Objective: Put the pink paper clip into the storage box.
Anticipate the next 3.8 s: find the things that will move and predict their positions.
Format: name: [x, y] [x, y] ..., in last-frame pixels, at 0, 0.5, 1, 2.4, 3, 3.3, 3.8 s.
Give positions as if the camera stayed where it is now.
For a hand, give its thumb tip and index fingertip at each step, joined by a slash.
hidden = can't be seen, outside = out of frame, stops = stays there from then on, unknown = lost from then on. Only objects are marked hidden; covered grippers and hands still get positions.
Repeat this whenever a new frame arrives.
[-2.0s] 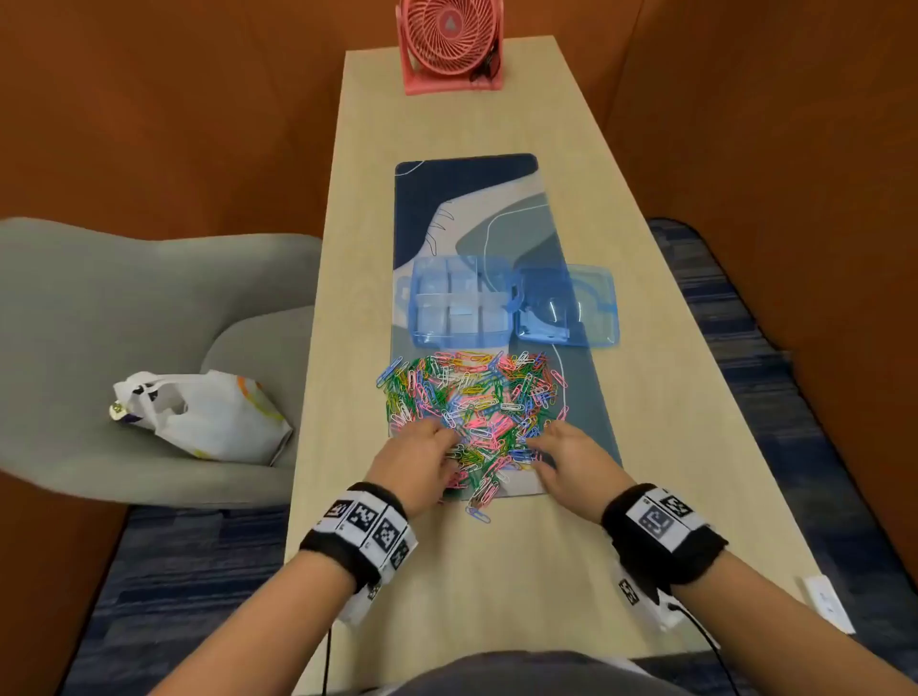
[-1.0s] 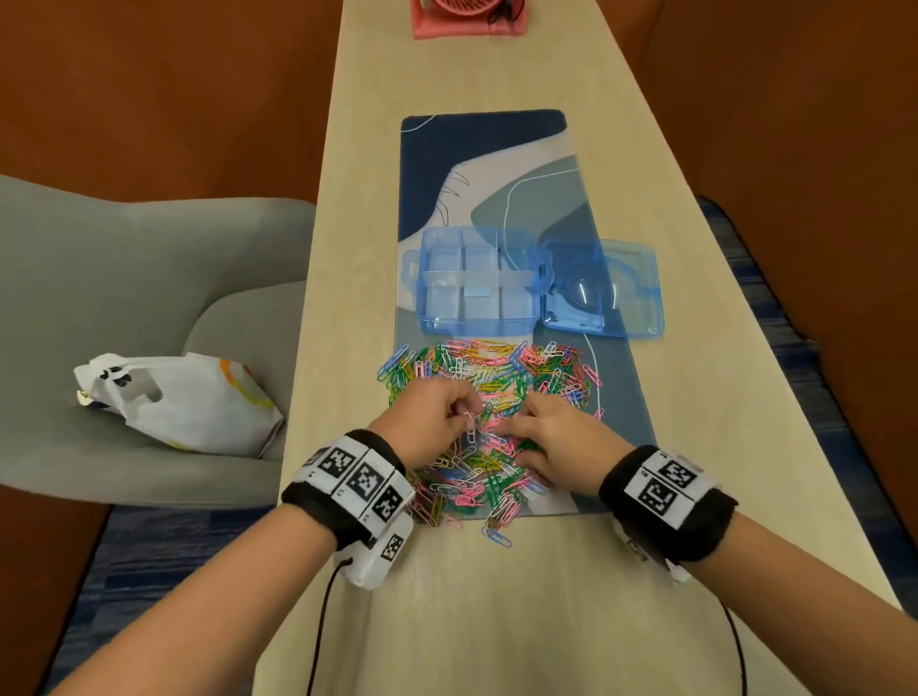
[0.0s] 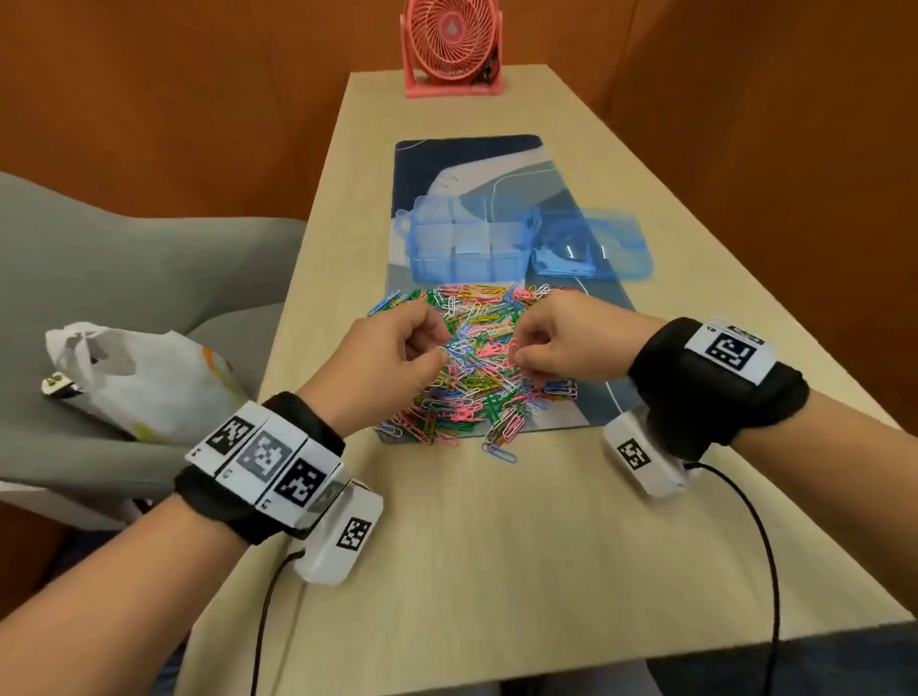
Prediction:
pink paper clip: hidden hidden [507, 252] [520, 309] [523, 291] stops
white paper clip: hidden [470, 262] [434, 245] [430, 315] [436, 310] [437, 291] [444, 302]
left hand: [442, 356]/[445, 351] [471, 269]/[466, 262] [429, 228]/[426, 234] [423, 303]/[421, 306] [429, 293]/[429, 300] [427, 276]/[430, 281] [436, 286]/[436, 293]
right hand: [512, 350]/[526, 368] [522, 290]/[536, 309] [508, 255]/[514, 279] [518, 307]/[534, 322] [527, 293]/[528, 306] [524, 295]/[537, 310] [527, 292]/[546, 314]

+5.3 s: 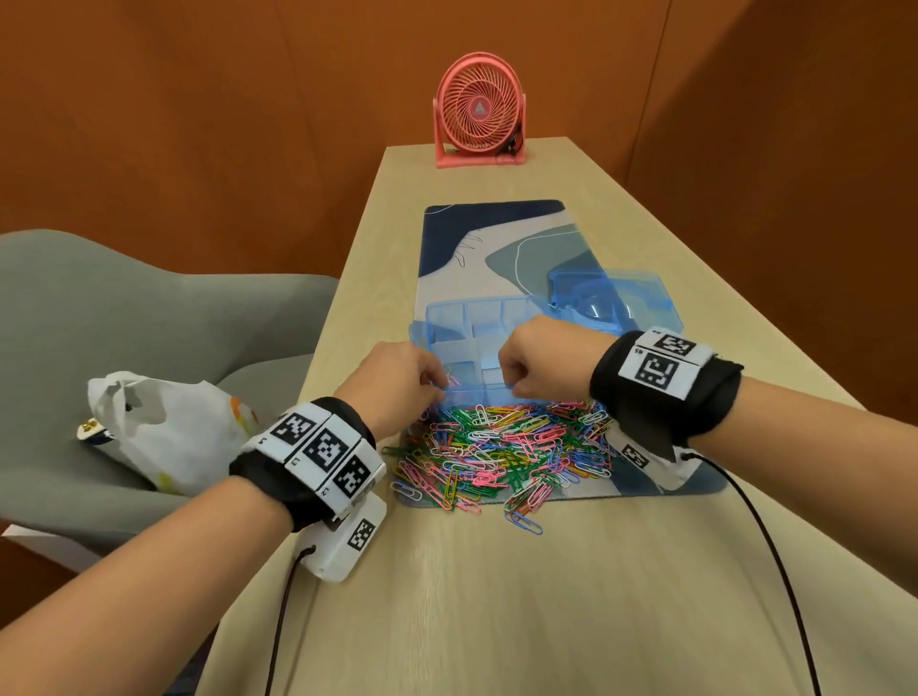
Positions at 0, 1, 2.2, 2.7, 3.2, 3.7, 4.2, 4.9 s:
blue plastic storage box: [480, 344] [495, 459] [511, 500] [532, 586] [555, 596] [557, 610] stops
pink paper clip: hidden hidden hidden [467, 680] [523, 673] [531, 644] [570, 628] outside
white paper clip: hidden hidden hidden hidden [506, 683] [514, 674] outside outside
left hand: [444, 385]/[444, 381] [428, 437]/[406, 392] [435, 531]/[423, 475] [440, 553]/[436, 501] [457, 549]/[452, 501] [500, 573]/[503, 574] [476, 623]/[493, 634] [478, 588]/[472, 593]
right hand: [517, 383]/[512, 388] [555, 562]/[558, 582] [479, 601]/[481, 623] [474, 616]/[464, 618] [517, 605]/[532, 617] [532, 578]/[528, 583] [555, 554]/[563, 564] [620, 497]/[631, 504]

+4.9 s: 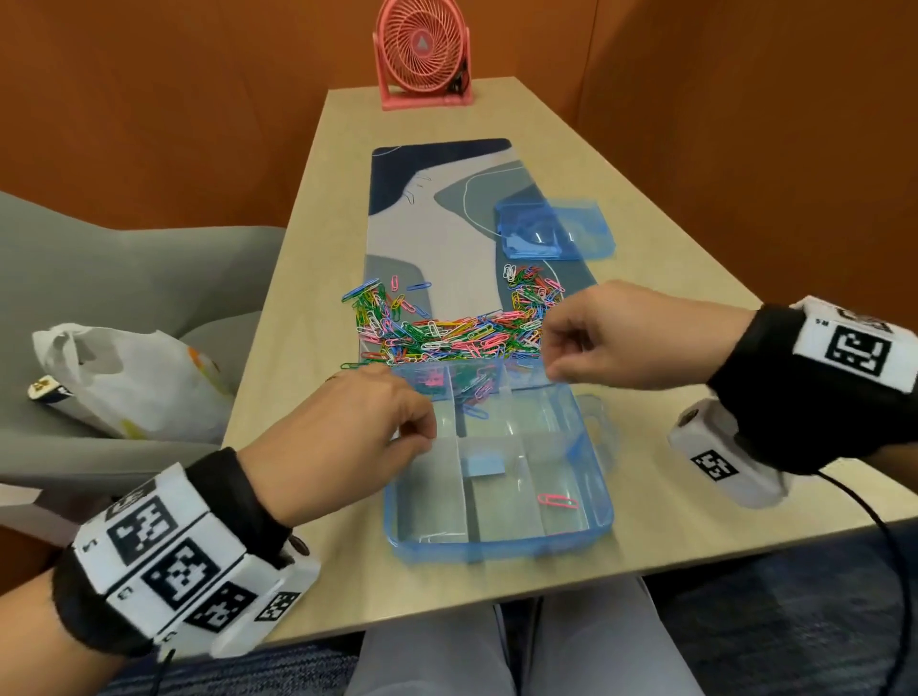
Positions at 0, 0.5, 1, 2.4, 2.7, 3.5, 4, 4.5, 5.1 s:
blue plastic storage box: [495, 456] [400, 492] [348, 484] [345, 463] [387, 464] [408, 461] [395, 457] [519, 471] [519, 471]
pink paper clip: hidden hidden hidden [473, 379] [482, 364] [546, 436] [610, 508] stops
left hand: [429, 449]/[425, 456] [333, 470]/[327, 483] [285, 467]/[282, 478] [286, 442]/[282, 447] [328, 446]/[324, 453] [343, 448]/[346, 454] [331, 441]/[343, 444] [338, 379]/[349, 357] [342, 366]/[359, 366]
right hand: [548, 370]/[556, 372] [450, 378]/[409, 366] [407, 379]/[372, 371] [485, 378]/[481, 390] [489, 358]/[481, 366] [484, 338]/[484, 342] [488, 378]/[478, 385] [495, 395]/[496, 397] [475, 341]/[464, 337]

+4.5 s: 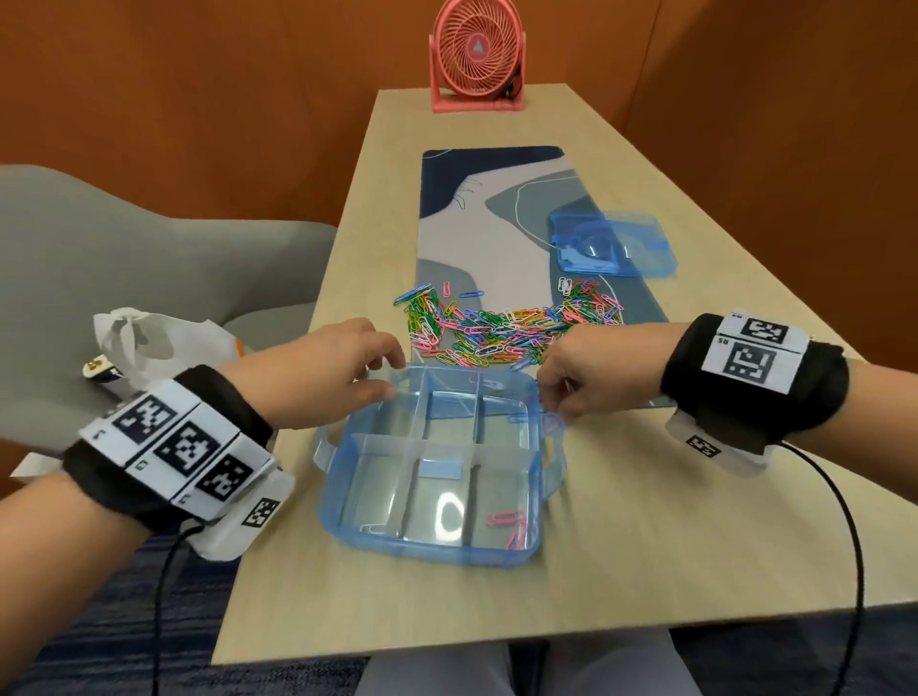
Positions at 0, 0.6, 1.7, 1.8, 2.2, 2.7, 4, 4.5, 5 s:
pink paper clip: hidden hidden [459, 383] [458, 389] [460, 387] [466, 357] [521, 352] [647, 494] [669, 526]
left hand: [395, 387]/[406, 365] [398, 373]/[413, 374] [440, 390]/[462, 375] [439, 388]/[459, 381] [450, 380]/[446, 380] [462, 362]/[455, 365] [513, 350]/[513, 353] [647, 483]/[642, 481] [599, 436]/[603, 433]
right hand: [553, 415]/[554, 418] [533, 357]/[519, 352] [523, 421]/[528, 412] [542, 426]/[540, 427] [602, 383]/[597, 389] [596, 346]/[595, 359] [562, 361]/[566, 354] [588, 341]/[579, 339] [573, 363]/[563, 363]

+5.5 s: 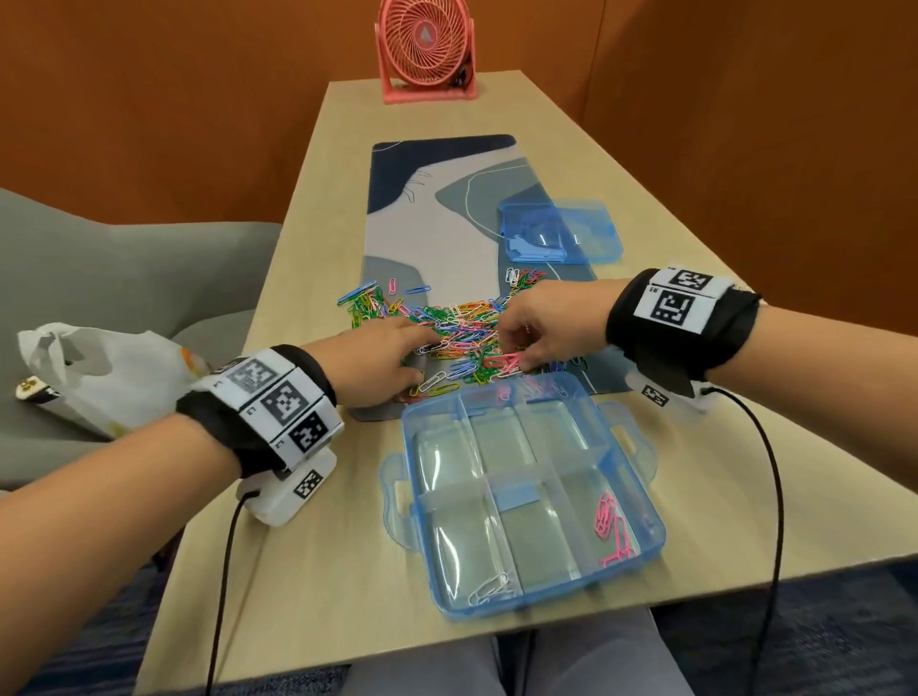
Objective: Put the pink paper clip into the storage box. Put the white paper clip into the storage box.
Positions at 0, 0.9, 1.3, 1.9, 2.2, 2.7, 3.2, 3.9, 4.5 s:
bunch of pink paper clips: [508, 362] [513, 329] [533, 336] [607, 494] [593, 523] stops
white paper clip: hidden [434, 333] [448, 322] [475, 356] [471, 370] [464, 395] [457, 405] [481, 589] [481, 589]
blue paper clip: hidden hidden hidden hidden hidden [482, 421] [440, 443] stops
left hand: [421, 373]/[438, 336] [427, 333]/[431, 335] [437, 332]/[448, 330] [468, 362]/[469, 369] [471, 368]/[469, 376] [465, 381]/[462, 386] [443, 404]/[432, 414] [475, 581]/[471, 560] [396, 413]/[404, 364]
right hand: [515, 364]/[512, 354] [523, 328]/[522, 334] [545, 337]/[541, 337] [582, 472]/[586, 475] [557, 437]/[574, 442] [510, 403]/[505, 395] [514, 409]/[507, 405] [519, 353]/[511, 350] [500, 361]/[476, 332]

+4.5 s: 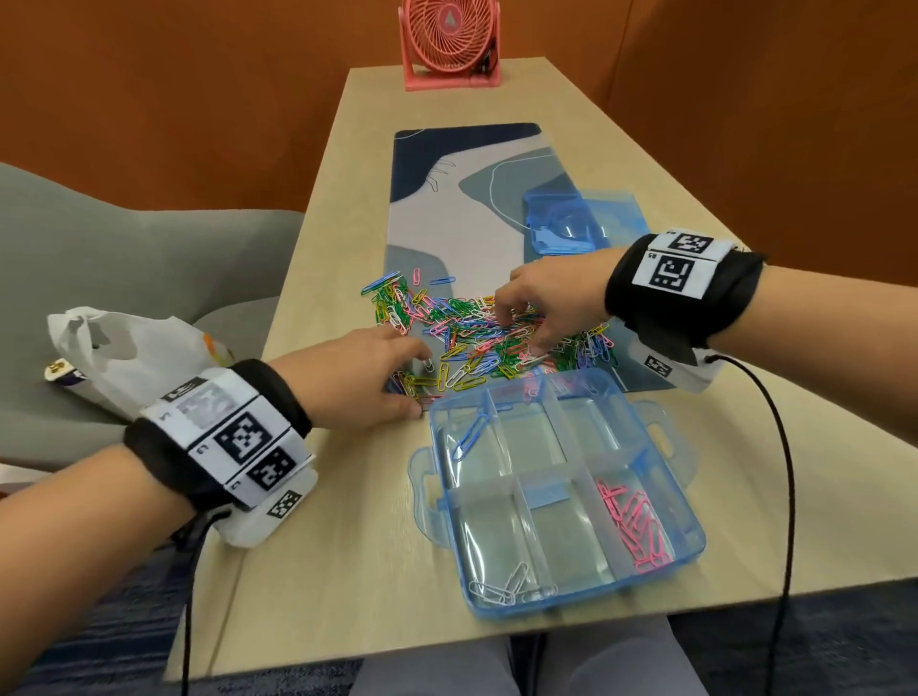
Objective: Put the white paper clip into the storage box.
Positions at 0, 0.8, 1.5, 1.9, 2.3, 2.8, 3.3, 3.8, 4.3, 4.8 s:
bunch of white paper clips: hidden hidden [360, 337] [353, 343] [373, 353] [377, 346] [381, 360] [408, 358] [414, 356] [433, 356]
left hand: [422, 406]/[429, 356] [408, 287]/[427, 288] [362, 300]/[391, 312] [354, 305]/[380, 310] [366, 310]/[406, 324] [371, 311]/[405, 319] [381, 323]/[412, 334] [406, 327]/[437, 338] [417, 322]/[443, 339] [428, 318]/[465, 340]
right hand: [527, 355]/[502, 325] [482, 295]/[475, 297] [429, 347]/[411, 353] [425, 347]/[430, 350] [410, 311]/[408, 311] [460, 375]/[454, 372] [456, 343]/[458, 340] [518, 334]/[513, 338] [543, 328]/[549, 335] [465, 319]/[458, 318]

